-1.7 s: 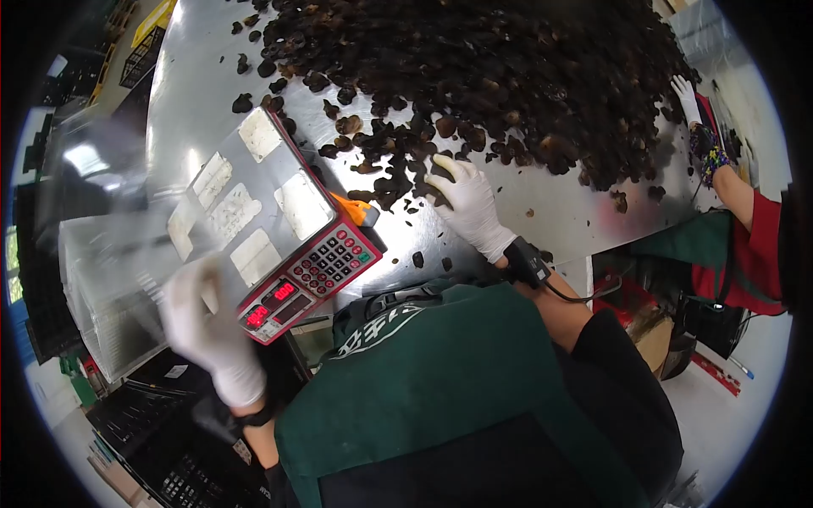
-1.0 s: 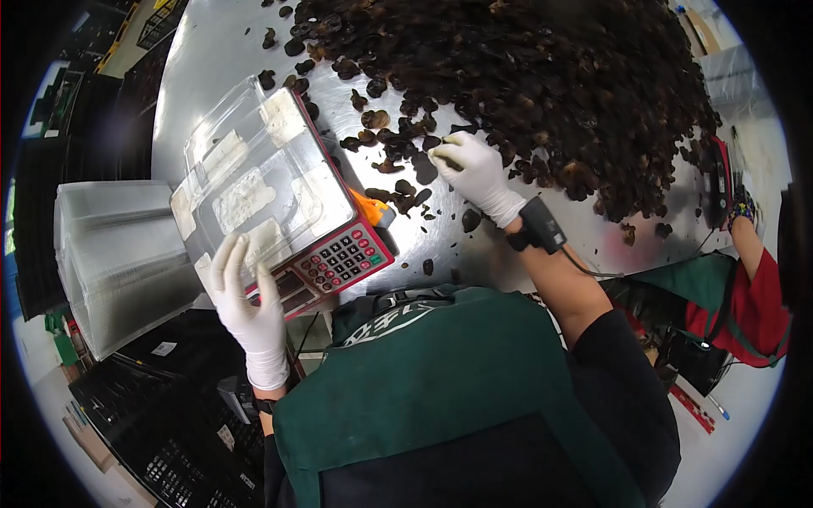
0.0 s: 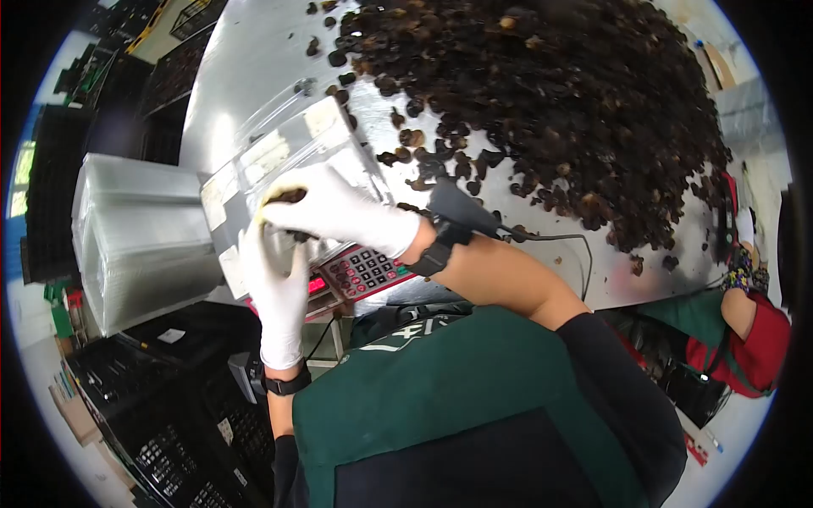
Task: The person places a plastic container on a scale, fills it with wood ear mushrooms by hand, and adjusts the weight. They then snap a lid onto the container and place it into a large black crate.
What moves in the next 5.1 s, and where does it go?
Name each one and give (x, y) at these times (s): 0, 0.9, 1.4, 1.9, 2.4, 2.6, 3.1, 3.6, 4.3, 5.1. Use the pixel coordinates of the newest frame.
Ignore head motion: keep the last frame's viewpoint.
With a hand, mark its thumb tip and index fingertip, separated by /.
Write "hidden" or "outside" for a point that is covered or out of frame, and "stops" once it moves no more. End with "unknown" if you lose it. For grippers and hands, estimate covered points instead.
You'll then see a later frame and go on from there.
handful of wood ear mushrooms: (292, 203) (319, 216) (319, 216) (319, 216) hidden hidden hidden hidden hidden hidden
handful of wood ear mushrooms: hidden (439, 184) (438, 174) (451, 140) (287, 229) (323, 211) (323, 211) (323, 211) hidden hidden
handful of wood ear mushrooms: hidden hidden hidden hidden hidden hidden (485, 109) (473, 119) (323, 199) (328, 195)
left hand: (294, 244)/(263, 212) (257, 276)/(244, 250) (257, 273)/(246, 248) (271, 249)/(263, 223) (280, 244)/(247, 207) (303, 238)/(274, 201) (303, 240)/(284, 202) (276, 245)/(241, 212) (319, 236)/(268, 191) (229, 205)/(202, 174)
right hand: (267, 214)/(264, 206) (456, 232)/(448, 176) (435, 195)/(426, 174) (443, 98)/(422, 111) (291, 238)/(271, 200) (349, 130)/(349, 111) (476, 104)/(476, 94) (463, 83)/(429, 84) (300, 204)/(280, 181) (409, 164)/(392, 146)

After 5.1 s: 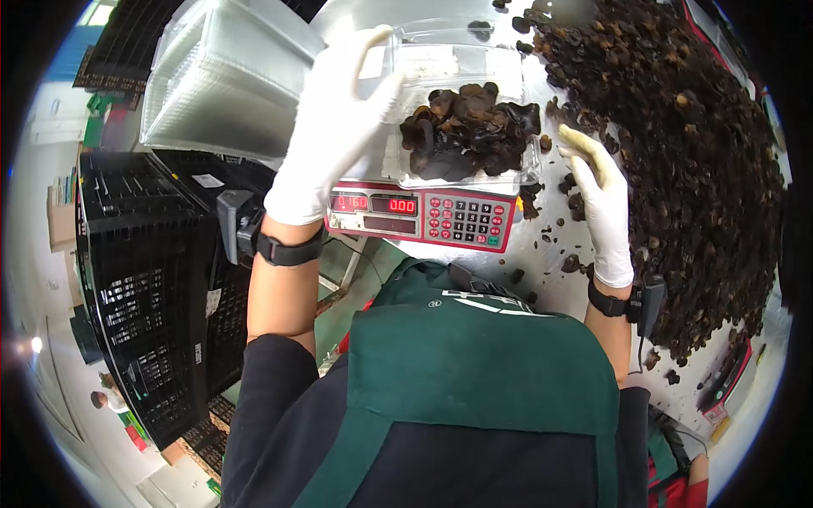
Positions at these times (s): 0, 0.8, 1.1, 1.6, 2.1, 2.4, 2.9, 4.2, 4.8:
clear plastic clamshell container: (464, 108) (464, 108) (464, 108) (464, 108) (464, 108) (460, 96) (466, 132) (70, 373) (125, 362)
small handful of wood ear mushrooms: hidden (604, 173) (630, 164) (448, 105) hidden hidden hidden hidden hidden
left hand: (401, 78)/(388, 31) (509, 123)/(532, 104) (405, 93)/(419, 61) (379, 103)/(383, 70) (395, 47)/(369, 27) (389, 37)/outside (392, 175)/(402, 146) (87, 404)/(77, 398) (141, 377)/(132, 368)
right hand: (573, 157)/(565, 132) (607, 188)/(609, 163) (622, 165)/(618, 159) (465, 141)/(437, 100) (595, 194)/(592, 171) (575, 204)/(573, 183) (558, 163)/(550, 139) (445, 212)/(442, 145) (468, 216)/(453, 173)

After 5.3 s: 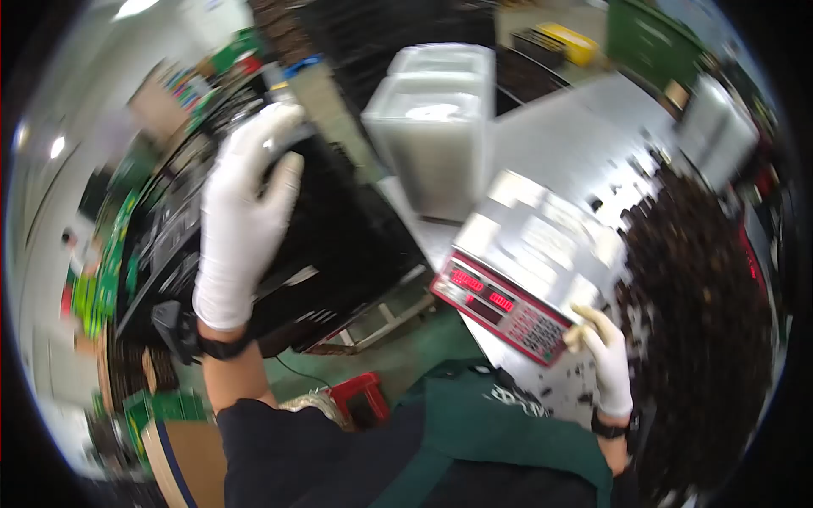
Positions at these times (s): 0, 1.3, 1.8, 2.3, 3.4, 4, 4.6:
clear plastic clamshell container: hidden (473, 67) (556, 235) (563, 244) stops
single wood ear mushroom: hidden (652, 407) (651, 404) (621, 368) (596, 399) (598, 389) (584, 397)
left hand: (291, 158)/(293, 114) (474, 105)/(464, 100) (557, 302)/(580, 289) (610, 375)/(632, 360) (589, 404)/(604, 394) (596, 392)/(607, 388) (586, 389)/(592, 391)
right hand: (584, 330)/(574, 309) (648, 402)/(653, 402) (648, 397)/(656, 399) (621, 377)/(632, 375) (599, 411)/(605, 408) (633, 412)/(648, 404) (606, 381)/(627, 361)

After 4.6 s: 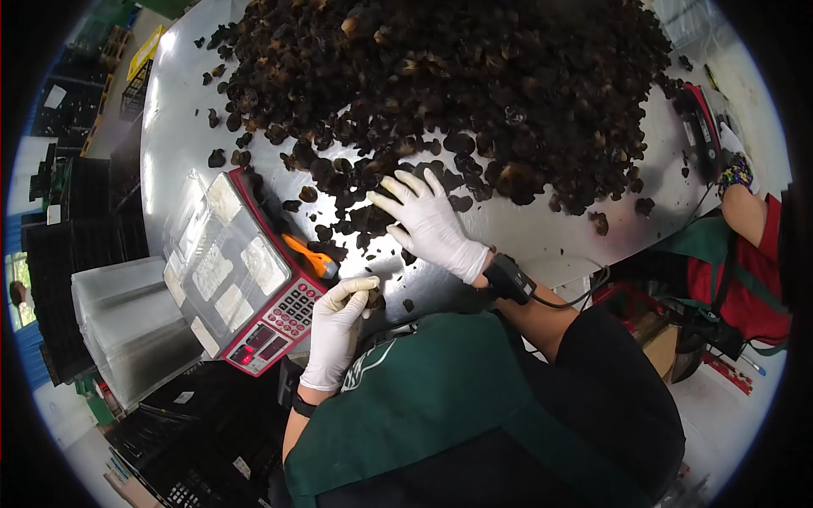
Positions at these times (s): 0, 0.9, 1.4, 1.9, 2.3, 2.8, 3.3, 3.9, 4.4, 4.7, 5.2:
large handful of wood ear mushrooms: hidden (397, 167) (394, 182) (441, 158) (398, 166) (252, 213) (221, 276) (226, 265) stops
handful of wood ear mushrooms: hidden hidden (360, 232) (378, 215) (336, 259) (188, 320) (208, 292) stops
left hand: (365, 293)/(373, 282) (367, 299)/(377, 284) (360, 243)/(354, 223) (368, 227)/(369, 216) (319, 271)/(319, 247) (170, 330)/(169, 314) (206, 309)/(182, 290) (217, 323)/(193, 320) (225, 331)/(193, 320) (353, 332)/(356, 315) (361, 331)/(365, 311)
right hand: (392, 227)/(372, 194) (404, 171)/(400, 158) (390, 188)/(380, 176) (423, 146)/(404, 140) (382, 179)/(362, 166) (223, 193)/(210, 203) (210, 280)/(197, 269) (219, 276)/(194, 268) (379, 132)/(385, 127) (446, 184)/(450, 182) (319, 200)/(300, 176)

